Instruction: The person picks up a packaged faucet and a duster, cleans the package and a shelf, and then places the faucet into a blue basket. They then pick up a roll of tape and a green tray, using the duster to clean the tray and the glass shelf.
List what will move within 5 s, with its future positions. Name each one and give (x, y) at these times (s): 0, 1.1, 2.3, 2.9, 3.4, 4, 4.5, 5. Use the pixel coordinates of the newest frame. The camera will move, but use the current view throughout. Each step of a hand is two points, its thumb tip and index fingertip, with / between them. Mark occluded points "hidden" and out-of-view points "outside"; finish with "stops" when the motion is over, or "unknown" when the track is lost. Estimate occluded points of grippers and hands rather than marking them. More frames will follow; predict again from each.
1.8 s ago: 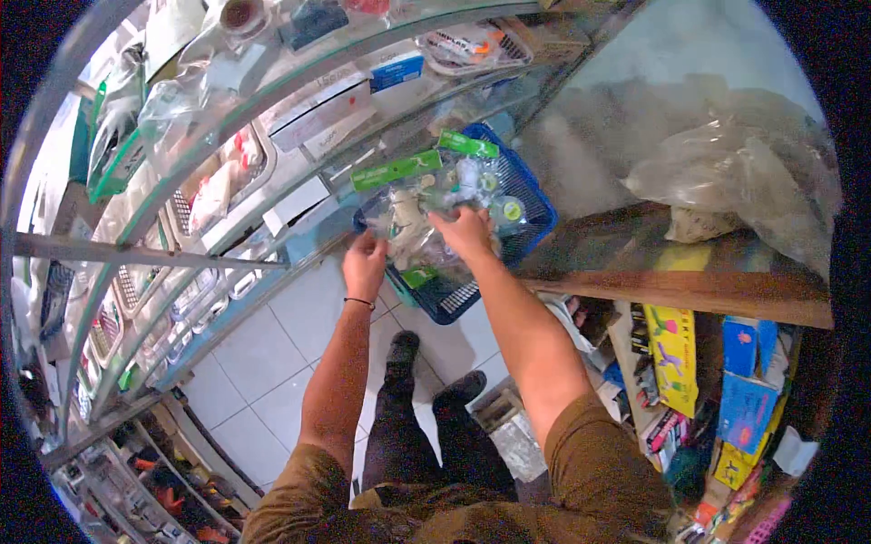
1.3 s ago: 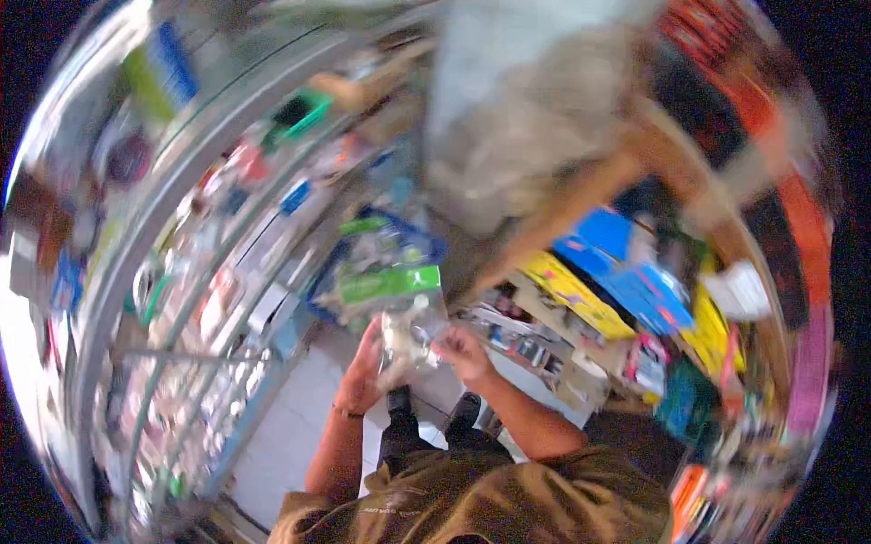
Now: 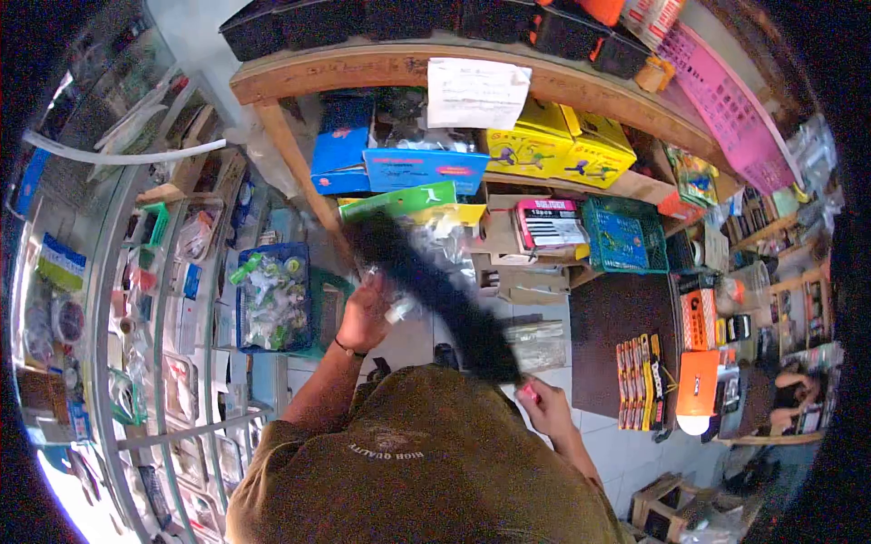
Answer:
cream faucet in clear bag with green header: (419, 245) (375, 260) (368, 276) (365, 300) (341, 249) (415, 116) (434, 160) (429, 156)
black feather duster with pink handle: (442, 299) (457, 317) (468, 239) (560, 122) (577, 151) stops
open light blue cardboard box: (425, 169) (425, 169) (425, 169) (425, 169) (412, 203) (428, 259) (425, 257) (422, 241)
left hand: (385, 292)/(388, 265) (357, 289)/(348, 274) (349, 254)/(393, 247) (328, 272)/(384, 256) (292, 220)/(341, 193) (397, 96)/(424, 104) (466, 160)/(435, 130) (475, 141)/(459, 114)
right hand: (518, 395)/(522, 387) (500, 390)/(503, 387) (538, 345)/(541, 342) (548, 138)/(563, 126) (441, 207)/(448, 192) (440, 267)/(444, 253) (439, 264)/(445, 249) (434, 245)/(441, 228)

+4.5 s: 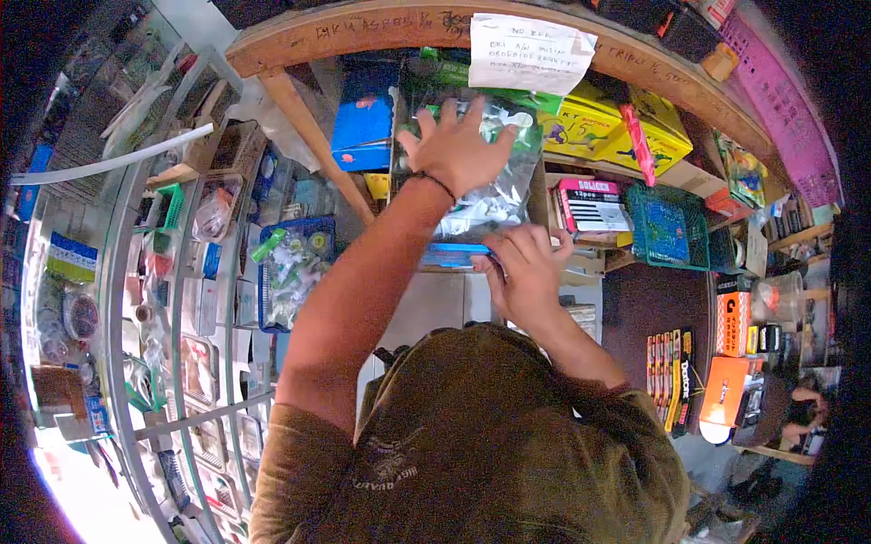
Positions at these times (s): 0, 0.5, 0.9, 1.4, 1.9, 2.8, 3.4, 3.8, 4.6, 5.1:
cream faucet in clear bag with green header: (476, 136) (469, 131) (473, 105) (465, 98) hidden hidden hidden hidden hidden hidden
white faucet in clear bag with green header: hidden hidden hidden hidden hidden (297, 285) (367, 335) (436, 318) (361, 365) (355, 392)
black feather duster with pink handle: (636, 139) (636, 139) (636, 139) (636, 139) (636, 139) (636, 139) (636, 139) (629, 107) (416, 382) (440, 368)
open light blue cardboard box: (463, 248) (460, 230) (466, 188) (464, 186) (443, 130) (464, 133) stops
left hand: (514, 138)/(476, 100) (524, 115)/(504, 83) (495, 108)/(467, 100) (484, 83)/(468, 70) (357, 226)/(347, 213) (327, 354)/(330, 353) (340, 362)/(357, 313) (398, 342)/(412, 299) (336, 393)/(350, 372) (329, 397)/(350, 366)
right hand: (480, 261)/(488, 243) (475, 237)/(484, 219) (480, 191)/(491, 173) (479, 186)/(487, 169) (475, 124)/(487, 103) (315, 279)/(298, 272) (428, 330)/(403, 296) (625, 115)/(643, 101) (490, 460)/(498, 463) (483, 468)/(497, 469)

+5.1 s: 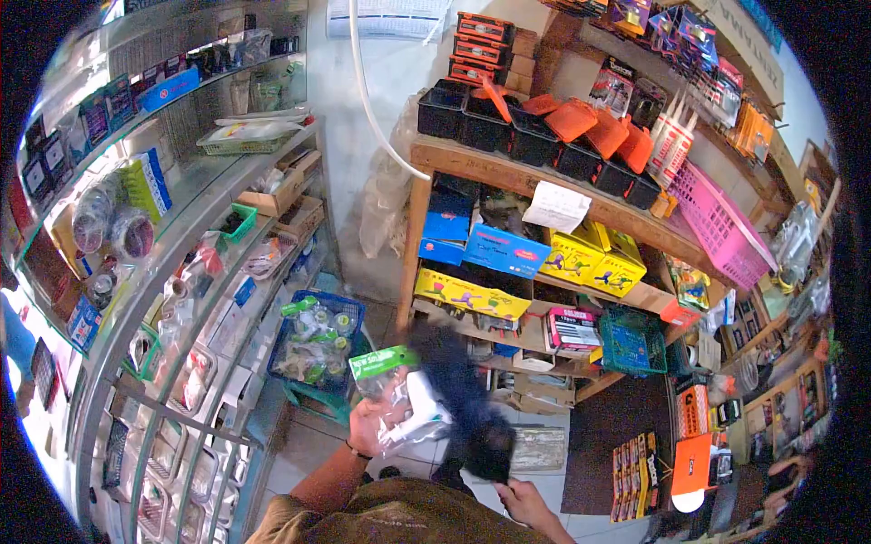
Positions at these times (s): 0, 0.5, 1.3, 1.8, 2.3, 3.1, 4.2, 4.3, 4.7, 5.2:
white faucet in clear bag with green header: (406, 401) (395, 399) (388, 396) (381, 390) (378, 393) (355, 410) (371, 402) (387, 403) (421, 361) (475, 329)
black feather duster with pink handle: (465, 405) (466, 403) (470, 398) (460, 384) (459, 394) (392, 437) (427, 425) (455, 408) (451, 401) (484, 388)
left hand: (383, 399)/(406, 380) (362, 405)/(385, 384) (345, 396)/(380, 373) (335, 388)/(367, 367) (349, 408)/(364, 384) (355, 398)/(377, 388) (404, 392)/(414, 376) (401, 397)/(412, 382) (423, 369)/(442, 358) (478, 318)/(495, 313)
right hand: (498, 487)/(507, 493) (482, 493)/(487, 497) (485, 494)/(489, 494) (484, 476)/(489, 481) (491, 476)/(498, 489) (479, 486)/(493, 491) (486, 495)/(495, 501) (493, 490)/(498, 496) (519, 458)/(525, 466) (553, 422)/(555, 428)

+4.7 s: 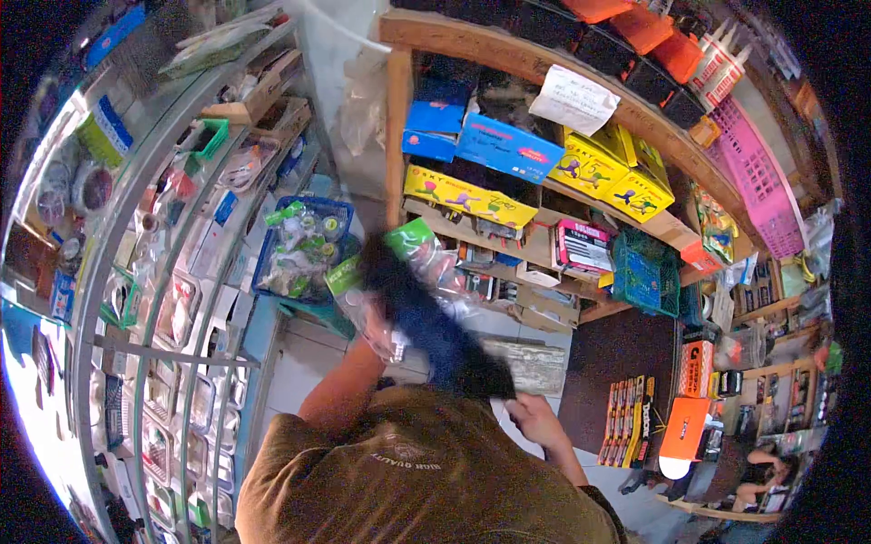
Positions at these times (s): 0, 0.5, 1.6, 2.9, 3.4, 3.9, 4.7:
white faucet in clear bag with green header: (397, 279) (465, 241) (440, 239) (555, 189) (540, 172) (519, 161) (515, 126)
black feather duster with pink handle: (433, 326) (473, 313) (595, 200) (630, 189) stops
open light blue cardboard box: (509, 148) (509, 148) (509, 148) (506, 160) (496, 204) (504, 215) (505, 171)
left hand: (395, 291)/(419, 277) (467, 228)/(490, 224) (435, 202)/(462, 203) (500, 157)/(505, 137) (483, 217)/(497, 200) (493, 211)/(500, 200) (501, 165)/(507, 144)
right hand: (505, 403)/(511, 412) (549, 363)/(551, 370) (603, 275)/(599, 292) (606, 227)/(587, 201) (587, 205)/(567, 184) (566, 214)/(592, 187) (519, 173)/(519, 132)

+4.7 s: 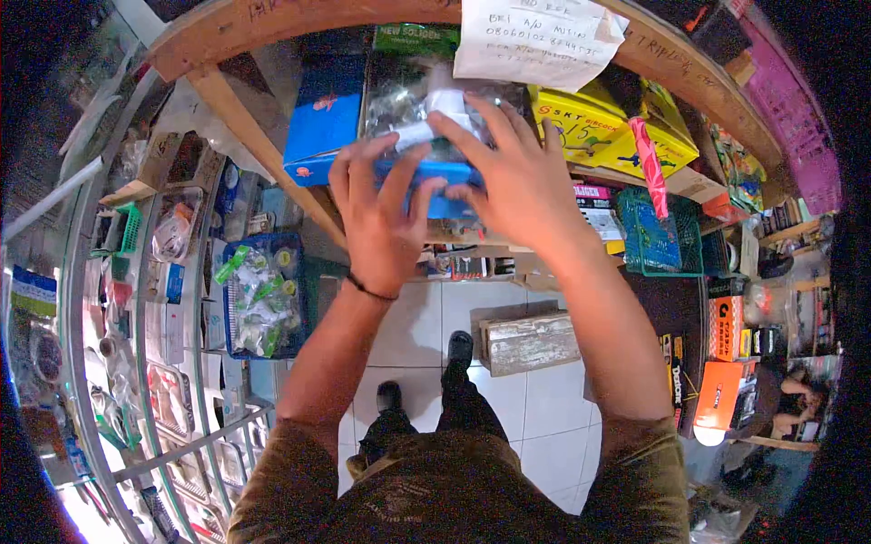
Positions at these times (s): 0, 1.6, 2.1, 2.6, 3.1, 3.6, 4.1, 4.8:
white faucet in clear bag with green header: (435, 109) hidden hidden hidden (421, 81) stops
white faucet in clear bag with green header: hidden (256, 321) (263, 322) (222, 356) (181, 424) (185, 446) (201, 445) (207, 415)
black feather duster with pink handle: (646, 163) (355, 315) (250, 288) (279, 410) (276, 396) (284, 361) (321, 328) (302, 404)
open light blue cardboard box: (442, 184) (442, 142) stops
left hand: (430, 184)/(427, 151) (261, 331)/(254, 340) (267, 342)/(267, 339) (259, 420)/(236, 381) (228, 474)/(202, 434) (258, 510)/(196, 454) (273, 519)/(206, 449) (267, 487)/(222, 430)
right hand: (465, 185)/(444, 121) (410, 385)/(423, 377) (290, 338)/(305, 347) (373, 444)/(397, 435) (411, 456)/(433, 445) (431, 449)/(447, 433) (466, 438)/(477, 424) (451, 443)/(467, 432)

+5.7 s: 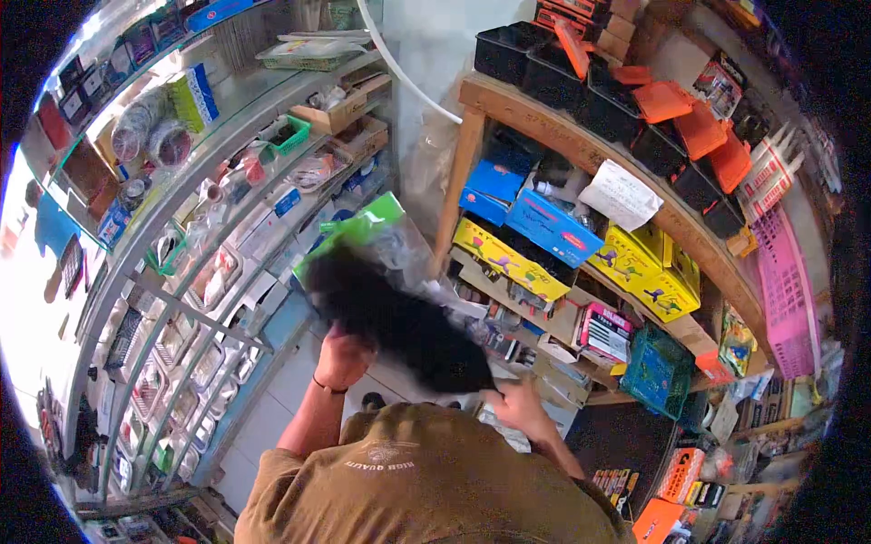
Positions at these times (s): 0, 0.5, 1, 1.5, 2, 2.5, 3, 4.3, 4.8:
white faucet in clear bag with green header: (367, 252) (378, 298) (329, 344) (337, 312) (335, 317) (328, 336) (359, 332) (445, 330) (471, 357)
black feather duster with pink handle: (401, 326) (444, 334) (368, 343) (368, 383) (364, 392) (387, 353) (437, 325) (452, 394) (601, 347)
left hand: (357, 346)/(353, 297) (357, 328)/(361, 304) (326, 319)/(354, 301) (311, 317)/(349, 294) (300, 317)/(350, 289) (321, 320)/(339, 298) (322, 314)/(361, 293) (430, 341)/(456, 316) (442, 342)/(482, 316)
right hand: (488, 385)/(496, 387) (474, 381)/(484, 403) (453, 396)/(461, 399) (465, 405)/(471, 405) (462, 408)/(469, 411) (475, 413)/(485, 416) (497, 412)/(506, 419) (540, 430)/(547, 429) (607, 427)/(602, 449)

